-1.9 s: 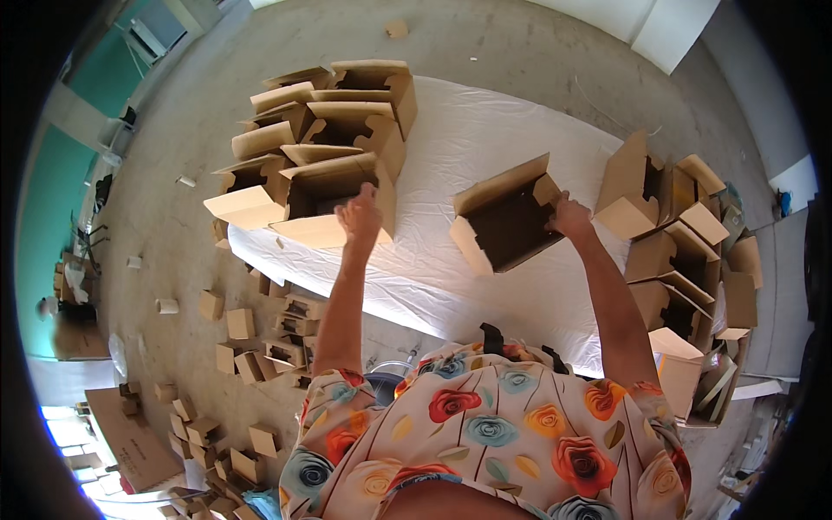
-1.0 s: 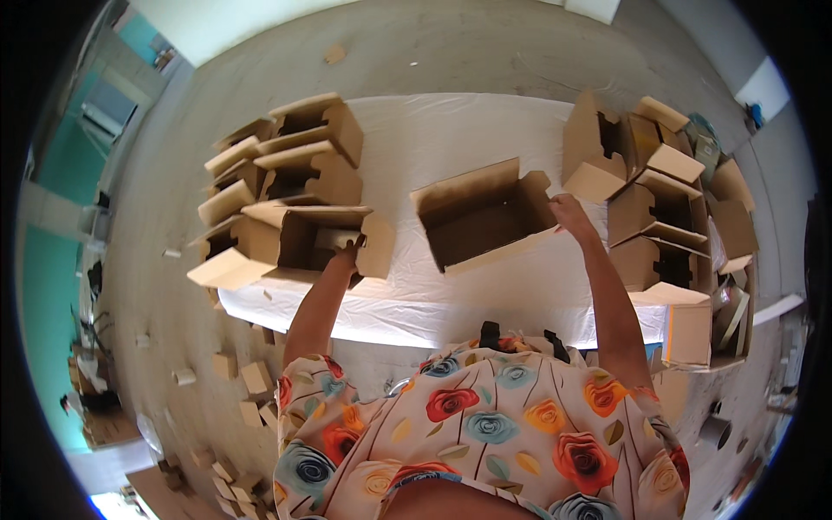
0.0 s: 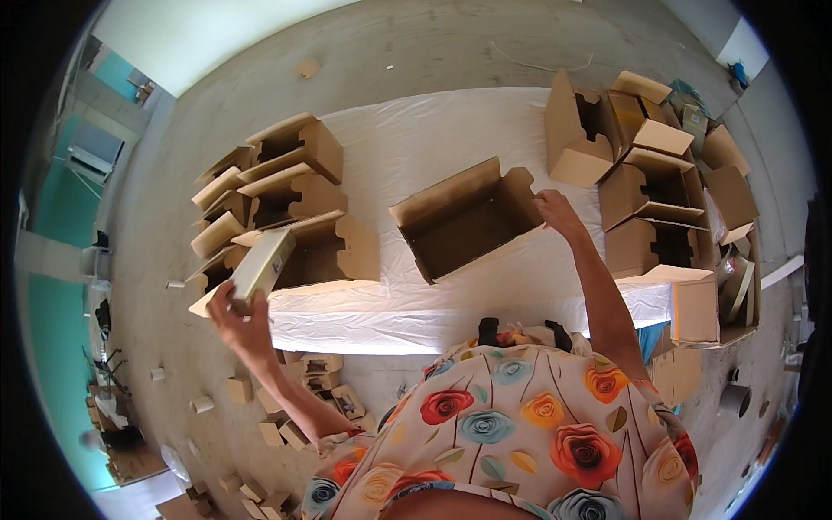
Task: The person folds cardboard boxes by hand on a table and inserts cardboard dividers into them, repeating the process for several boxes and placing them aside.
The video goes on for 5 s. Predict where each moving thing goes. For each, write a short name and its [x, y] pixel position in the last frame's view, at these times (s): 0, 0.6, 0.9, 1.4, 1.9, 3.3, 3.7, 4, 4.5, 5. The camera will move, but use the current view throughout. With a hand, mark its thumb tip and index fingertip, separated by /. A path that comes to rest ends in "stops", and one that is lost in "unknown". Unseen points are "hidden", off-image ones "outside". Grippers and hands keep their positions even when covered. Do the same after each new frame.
brown cardboard box: [468, 224] [468, 224] [470, 223] [464, 225] [464, 221] [592, 197] [584, 197] [592, 198] stops
brown cardboard box: [318, 253] [318, 253] [318, 253] [318, 253] [318, 253] [318, 253] [309, 259] [335, 259] [459, 258] [474, 257]
pale slim product carton: [261, 266] [484, 222] [476, 245] [476, 245] hidden hidden hidden hidden hidden hidden
left hand: [255, 297]/[229, 283] [461, 227]/[440, 211] [406, 272]/[391, 249] [439, 282]/[434, 258] [420, 232]/[393, 212] [565, 246]/[559, 240] [355, 265]/[332, 251] [387, 262]/[391, 262] [438, 324]/[459, 312] [489, 315]/[455, 296]
right hand: [537, 200]/[537, 206] [544, 219]/[541, 218] [544, 222]/[542, 214] [543, 251]/[533, 238] [525, 235]/[532, 221] [590, 228]/[599, 206] [592, 219]/[599, 194] [500, 249]/[489, 234] [458, 237]/[444, 217] [485, 209]/[488, 198]

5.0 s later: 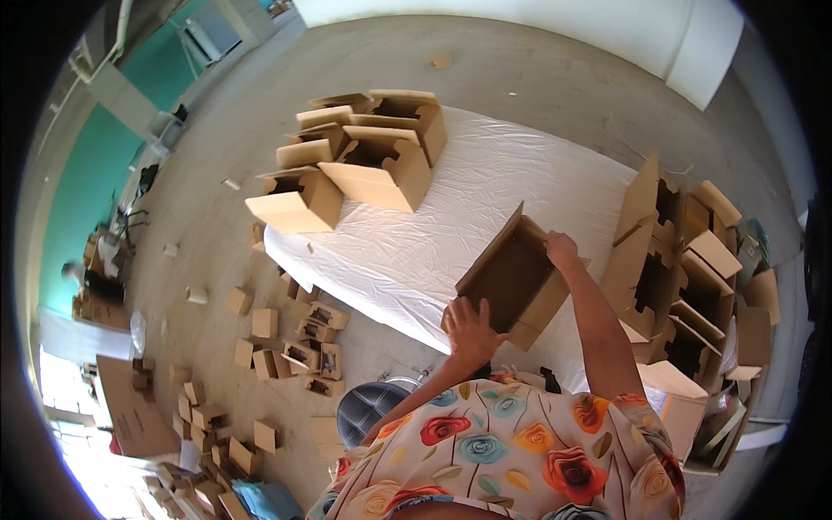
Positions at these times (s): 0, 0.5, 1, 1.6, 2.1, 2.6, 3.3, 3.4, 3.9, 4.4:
brown cardboard box: [515, 279] [514, 264] [504, 267] [503, 272] [499, 275] [500, 271] stops
brown cardboard box: [380, 169] [380, 169] [379, 165] [382, 169] [375, 191] [387, 171] [378, 168] stops
pale green product carton: hidden hidden hidden [368, 170] [363, 185] [373, 137] [495, 242] [494, 255] [488, 245] [488, 245]
left hand: [504, 334]/[484, 303] [447, 259]/[436, 233] [387, 167]/[393, 168] [424, 176]/[425, 176] [401, 203]/[410, 192] [377, 166]/[373, 134] [484, 252]/[472, 226] [479, 263]/[470, 238] [444, 272]/[444, 251] [449, 268]/[450, 244]
right hand: [543, 247]/[549, 239] [565, 275]/[569, 276] [549, 293]/[555, 296] [547, 298]/[552, 300] [545, 302]/[550, 304] [544, 299]/[548, 301] [544, 293]/[550, 295] [544, 295]/[549, 296] [542, 292]/[552, 289] [563, 292]/[574, 281]

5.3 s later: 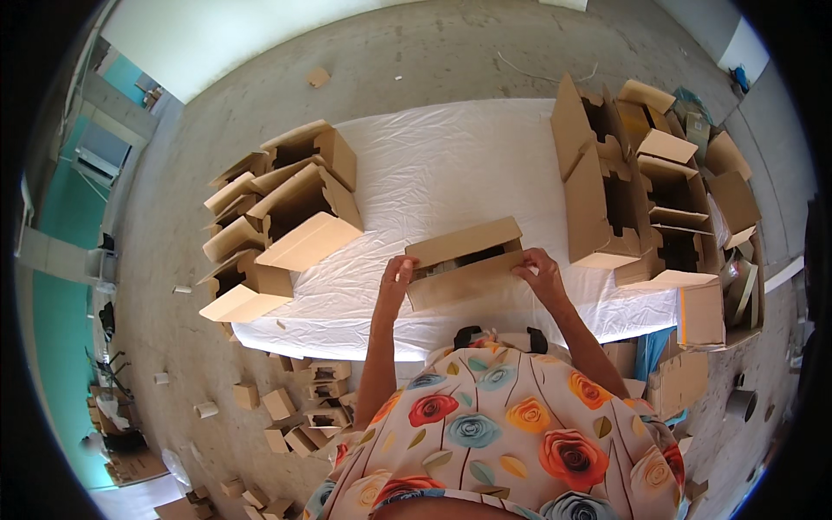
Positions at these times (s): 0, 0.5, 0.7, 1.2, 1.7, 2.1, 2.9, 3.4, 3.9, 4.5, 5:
brown cardboard box: [465, 264] [465, 254] [477, 228] [531, 137] [532, 155] stops
brown cardboard box: [307, 217] [307, 217] [307, 217] [307, 217] [307, 217] [307, 229] [429, 242] [422, 236] [444, 236] [463, 256] [460, 251]
brown cardboard box: [309, 151] [309, 151] [309, 151] [309, 151] [309, 151] [309, 151] [309, 151] [309, 151] [309, 151] [304, 171] [325, 209]
left hand: [411, 265]/[415, 263] [424, 263]/[414, 243] [446, 250]/[435, 235] [519, 181]/[505, 167] [391, 189]/[361, 167] [345, 221]/[339, 216] [389, 305]/[406, 297] [421, 296]/[385, 268] [375, 256]/[357, 238] [314, 182]/[314, 181] [340, 236]/[340, 233]
right hand: [517, 270]/[520, 258] [515, 252]/[520, 243] [521, 207]/[529, 188] [514, 170]/[531, 142] [534, 153]/[540, 132] [500, 155]/[503, 131] [442, 239]/[433, 212] [444, 200]/[442, 161] [487, 211]/[496, 214] [516, 250]/[522, 256] [515, 254]/[523, 258]

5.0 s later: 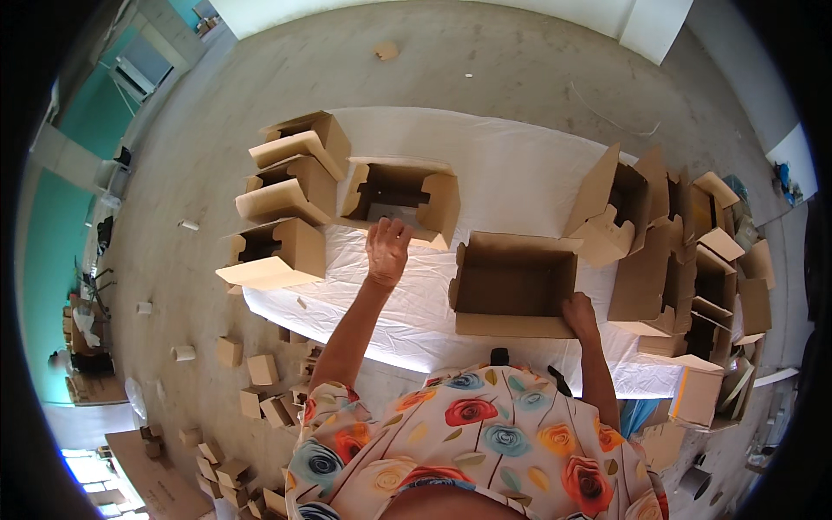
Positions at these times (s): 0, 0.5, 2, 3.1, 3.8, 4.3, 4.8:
brown cardboard box: [515, 282] [514, 282] [509, 289] [512, 290] [522, 287] [527, 297] [524, 298]
brown cardboard box: [398, 203] [397, 228] [398, 241] [427, 221] stops
silver-grey product carton: [393, 214] [396, 226] [402, 243] [518, 298] [527, 312] [527, 312] hidden
left hand: [407, 237]/[408, 234] [410, 241]/[411, 221] [401, 230]/[386, 208] [487, 297]/[473, 275] [465, 326]/[456, 300] [475, 320]/[468, 291] [476, 290]/[473, 284]
right hand: [567, 300]/[570, 305] [565, 301]/[569, 306] [559, 301]/[561, 307] [561, 305]/[563, 308] [586, 298]/[598, 284] [573, 328]/[571, 311] [565, 305]/[583, 294]

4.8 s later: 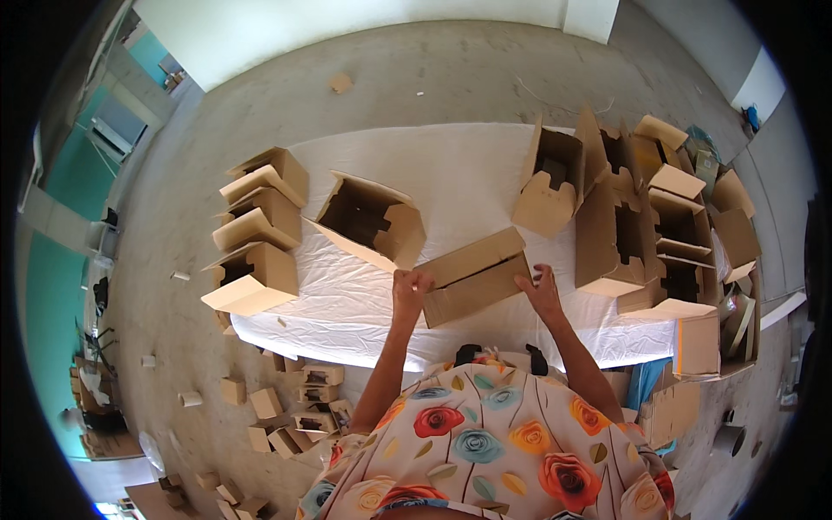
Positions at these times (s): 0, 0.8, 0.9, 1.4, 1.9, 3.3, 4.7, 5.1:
brown cardboard box: [473, 277] [556, 248] [560, 247] [563, 253] stops
brown cardboard box: [368, 222] [368, 222] [368, 222] [363, 222] [416, 237] [422, 233] [420, 239] [418, 239]
brown cardboard box: [252, 278] [252, 278] [252, 278] [252, 278] [252, 278] [252, 272] [262, 296] [256, 288]
left hand: [427, 279]/[425, 274] [543, 294]/[532, 276] [548, 298]/[541, 274] [405, 236]/[380, 216] [407, 287]/[407, 287] [270, 264]/[267, 263] [286, 307]/[286, 288] [246, 269]/[237, 247]
right hand: [520, 278]/[538, 265] [542, 286]/[565, 257] [546, 282]/[563, 254] [550, 261]/[554, 237] [434, 251]/[422, 235] [488, 226]/[500, 236] [488, 244]/[501, 257] [485, 245]/[498, 257]

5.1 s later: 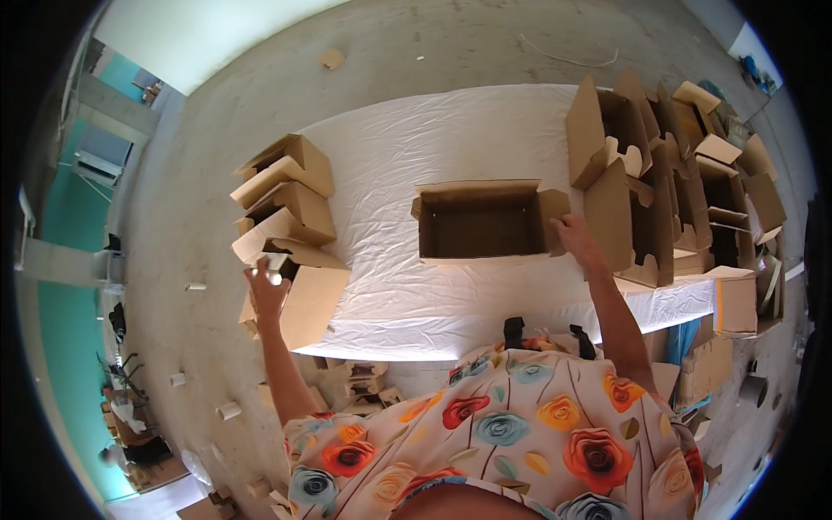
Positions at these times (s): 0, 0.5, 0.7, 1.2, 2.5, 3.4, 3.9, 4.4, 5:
brown cardboard box: [484, 221] [491, 225] [495, 229] [497, 237] [500, 233] [491, 224] [514, 189] [562, 122] [552, 141]
long pale product carton: [274, 266] [379, 249] [465, 230] [497, 251] hidden hidden hidden hidden hidden
left hand: [282, 280]/[266, 257] [333, 278]/[296, 269] [447, 254]/[399, 226] [458, 242]/[436, 227] [445, 225]/[442, 227] [428, 220]/[416, 217] [475, 223]/[451, 217] [545, 177]/[517, 169] [311, 293]/[292, 277]
right hand: [552, 220]/[565, 231] [547, 221]/[559, 231] [547, 224]/[558, 231] [550, 226]/[557, 231] [538, 245]/[540, 238] [531, 239]/[542, 204] [548, 169]/[537, 146] [543, 170]/[547, 144] [559, 181]/[556, 157]

